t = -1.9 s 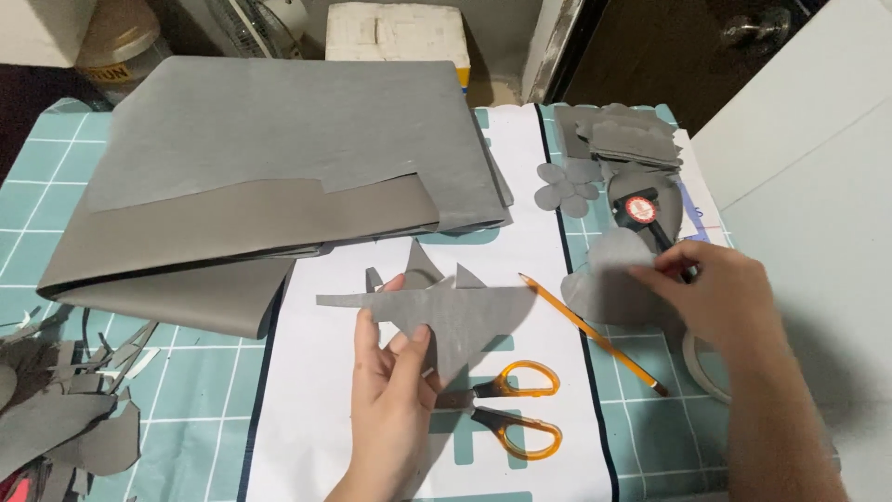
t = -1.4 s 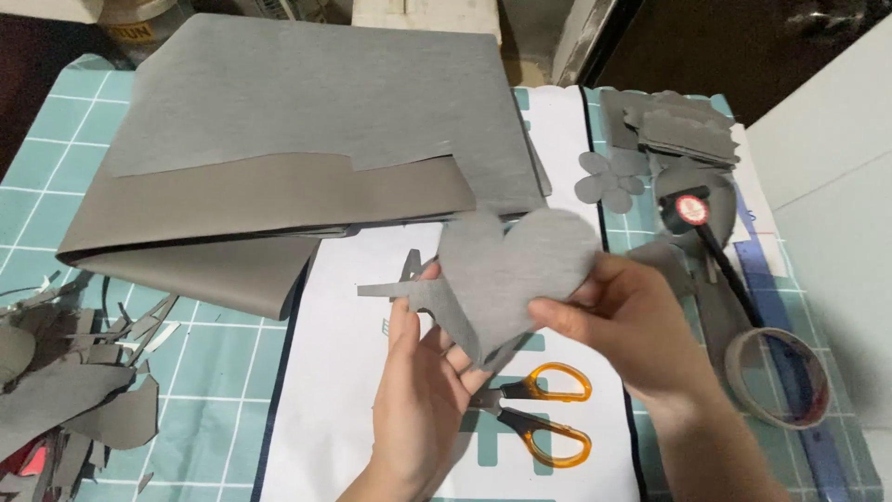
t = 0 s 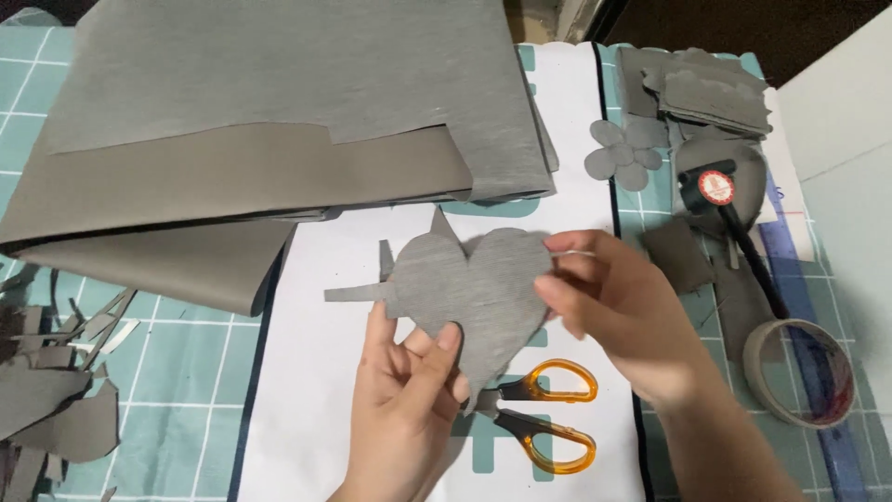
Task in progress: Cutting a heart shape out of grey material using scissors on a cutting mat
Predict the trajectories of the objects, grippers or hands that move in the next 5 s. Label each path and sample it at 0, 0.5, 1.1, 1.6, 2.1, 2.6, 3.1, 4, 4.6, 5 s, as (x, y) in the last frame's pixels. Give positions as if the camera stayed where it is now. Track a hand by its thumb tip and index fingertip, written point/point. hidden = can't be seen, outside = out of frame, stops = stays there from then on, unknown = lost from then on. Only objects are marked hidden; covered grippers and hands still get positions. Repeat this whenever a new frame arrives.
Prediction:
grey heart cutout: (471, 300) (479, 294) (486, 296) (484, 297) (483, 301) (465, 303) (458, 323) (494, 465) (467, 408) (458, 404)
grey triangular piece: (374, 293) (375, 288) (382, 291) (385, 291) (387, 286) (378, 283) (369, 290) (519, 343) (549, 323) (540, 322)
orange-handled scissors: (516, 410) (516, 410) (516, 410) (516, 410) (516, 410) (516, 410) (504, 404) (680, 312) (690, 320) (693, 338)
left hand: (451, 333)/(426, 288) (455, 331)/(432, 278) (465, 338)/(448, 302) (466, 343)/(447, 307) (450, 328)/(446, 311) (434, 327)/(431, 277) (419, 349)/(403, 329) (465, 446)/(518, 356) (396, 365)/(380, 270) (463, 375)/(472, 372)
right hand: (546, 283)/(545, 257) (552, 273)/(568, 275) (543, 289)/(552, 263) (544, 291)/(556, 262) (533, 291)/(552, 266) (610, 278)/(604, 259) (546, 450)/(554, 390) (546, 435)/(572, 354) (545, 339)/(596, 336) (533, 352)/(591, 347)

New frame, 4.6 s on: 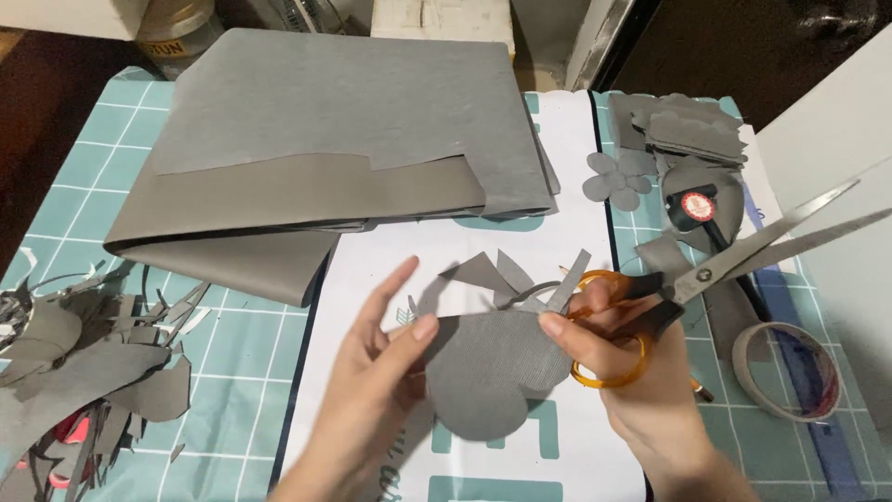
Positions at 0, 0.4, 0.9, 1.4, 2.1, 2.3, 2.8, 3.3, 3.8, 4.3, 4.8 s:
grey heart cutout: (488, 370) (481, 368) (451, 380) (444, 380) (460, 394) (463, 400) (465, 399) (460, 403) (456, 408) stops
grey triangular piece: (555, 300) (548, 301) (526, 324) (515, 323) (530, 341) (532, 347) (533, 346) hidden hidden hidden hidden
orange-handled scissors: (669, 296) (669, 307) (636, 417) (607, 446) (589, 422) (574, 415) (571, 410) (570, 417) (576, 425) (579, 430) (582, 430)
left hand: (434, 322)/(419, 260) (485, 343)/(492, 344) (456, 358)/(442, 385) (440, 363)/(423, 388) (462, 376)/(449, 393) (465, 380)/(453, 400) (471, 378)/(470, 385) (465, 381)/(451, 408) (464, 389)/(452, 417) (463, 392)/(449, 425) (467, 387)/(434, 425)
right hand: (552, 318)/(595, 314) (542, 325)/(590, 322) (625, 427)/(629, 479) (629, 427)/(653, 494) (578, 477)/(614, 476) (568, 490)/(594, 474) (563, 489)/(593, 471) (563, 485)/(595, 479) (577, 495)/(612, 479) (581, 501)/(632, 481) (592, 497)/(645, 481)

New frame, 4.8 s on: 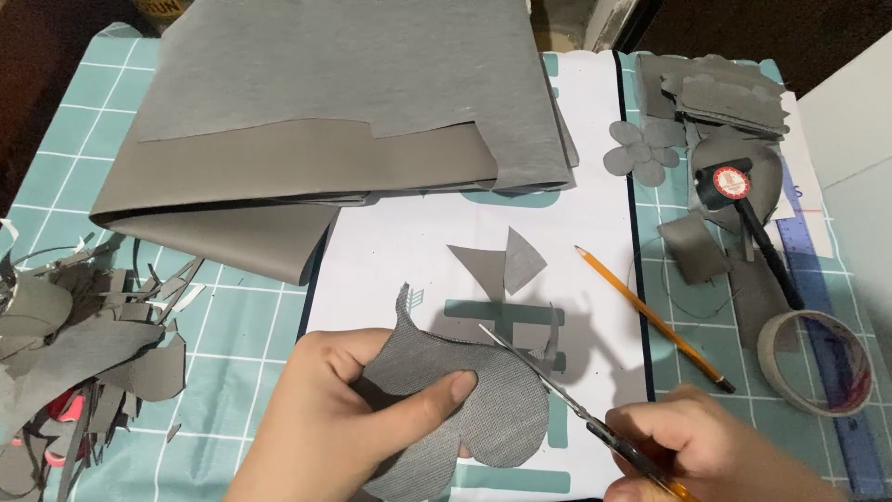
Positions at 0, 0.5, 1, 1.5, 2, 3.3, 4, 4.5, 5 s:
grey heart cutout: (453, 404) (450, 392) (463, 355) (453, 376) (474, 376) (449, 329) (502, 280) (524, 199) (521, 211)
grey triangular piece: hidden hidden hidden (450, 411) (469, 401) (479, 351) (501, 300) (522, 227) (520, 240)
orange-handled scissors: (591, 423) (590, 422) (579, 347) (561, 324) (561, 342) stops
left hand: (469, 382)/(433, 422) (466, 369)/(453, 409) (455, 362)/(464, 339) (454, 489)/(507, 439) (474, 495)/(512, 424) (469, 293)/(519, 276) (441, 265)/(499, 263) (491, 202)/(511, 231) (503, 229)/(471, 269)
right hand: (598, 490)/(656, 477) (601, 491)/(648, 473) (577, 388)/(633, 385) (579, 361)/(586, 345) (590, 371)/(553, 398) (511, 333)/(525, 332) (544, 288)/(569, 291) (542, 212)/(556, 225) (545, 221)/(584, 223)

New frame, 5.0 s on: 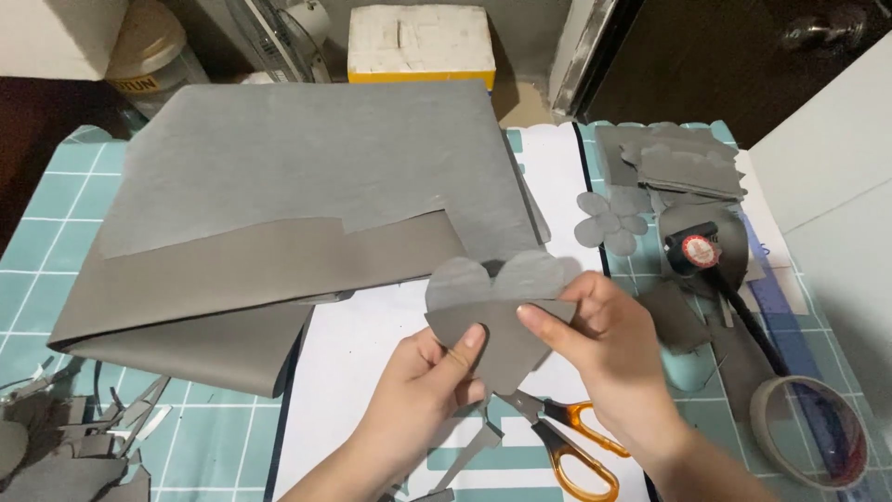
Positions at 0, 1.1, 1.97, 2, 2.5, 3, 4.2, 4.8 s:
left hand: (481, 329)/(452, 375) (459, 314)/(481, 360) (456, 312)/(453, 364) (457, 313)/(459, 364) (448, 313)/(440, 362) (487, 345)/(491, 313) (442, 310)/(439, 356) (437, 307)/(424, 360)
right hand: (524, 313)/(563, 312) (539, 307)/(565, 305) (548, 299)/(578, 300) (548, 299)/(578, 299) (549, 301)/(579, 301) (548, 302)/(580, 304) (549, 302)/(561, 297) (549, 305)/(565, 304)

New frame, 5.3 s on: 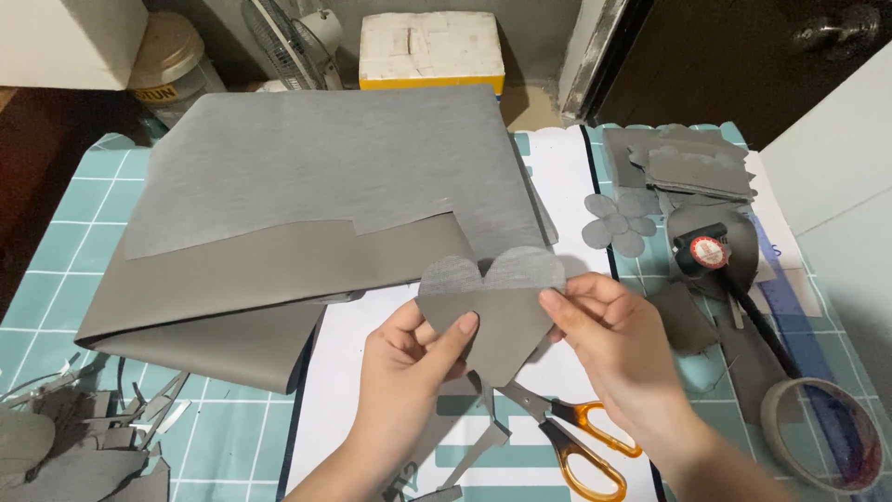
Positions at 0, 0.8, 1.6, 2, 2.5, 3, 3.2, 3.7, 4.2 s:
grey heart cutout: (491, 301) (491, 300) (484, 294) (482, 298) (491, 289) (493, 288) (492, 290) (500, 283) (500, 284)
grey triangular piece: (492, 326) (491, 324) (484, 321) (484, 322) (491, 315) (494, 314) (494, 315) (501, 307) (501, 308)
left hand: (468, 321)/(471, 313) (446, 304)/(457, 334) (431, 300)/(442, 335) (425, 295)/(452, 334) (447, 307)/(452, 313) (493, 350)/(480, 302) (493, 348)/(480, 297) (468, 319)/(466, 322) (466, 323)/(452, 343)
right hand: (549, 297)/(548, 299) (539, 302)/(558, 319) (558, 286)/(548, 295) (524, 318)/(521, 303) (526, 316)/(536, 307) (526, 313)/(536, 313) (536, 312)/(534, 301) (542, 303)/(544, 302) (534, 309)/(525, 291)

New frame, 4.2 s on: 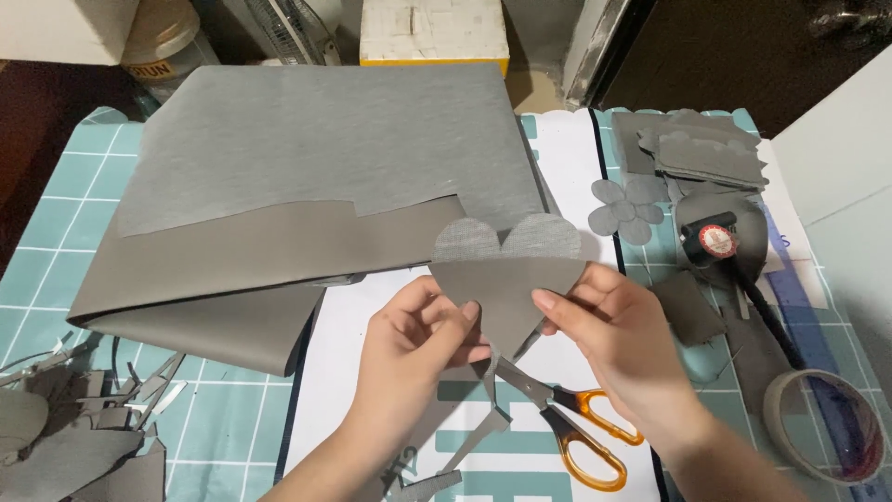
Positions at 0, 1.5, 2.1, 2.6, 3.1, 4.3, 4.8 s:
grey heart cutout: (506, 271) (494, 283) (531, 272) (512, 289) (499, 291) (463, 318) (455, 320)
grey triangular piece: (506, 296) (498, 332) hidden hidden hidden (527, 346) (527, 346)
left hand: (471, 310)/(456, 330) (474, 317)/(476, 308) (481, 327)/(475, 291) (485, 325)/(491, 287) (476, 314)/(478, 333) (493, 320)/(475, 332) (487, 324)/(468, 344)
right hand: (540, 297)/(531, 278) (507, 331)/(515, 294) (549, 300)/(544, 305) (539, 312)/(529, 305) (545, 296)/(543, 299) (587, 307)/(611, 344) (596, 467)/(617, 428)

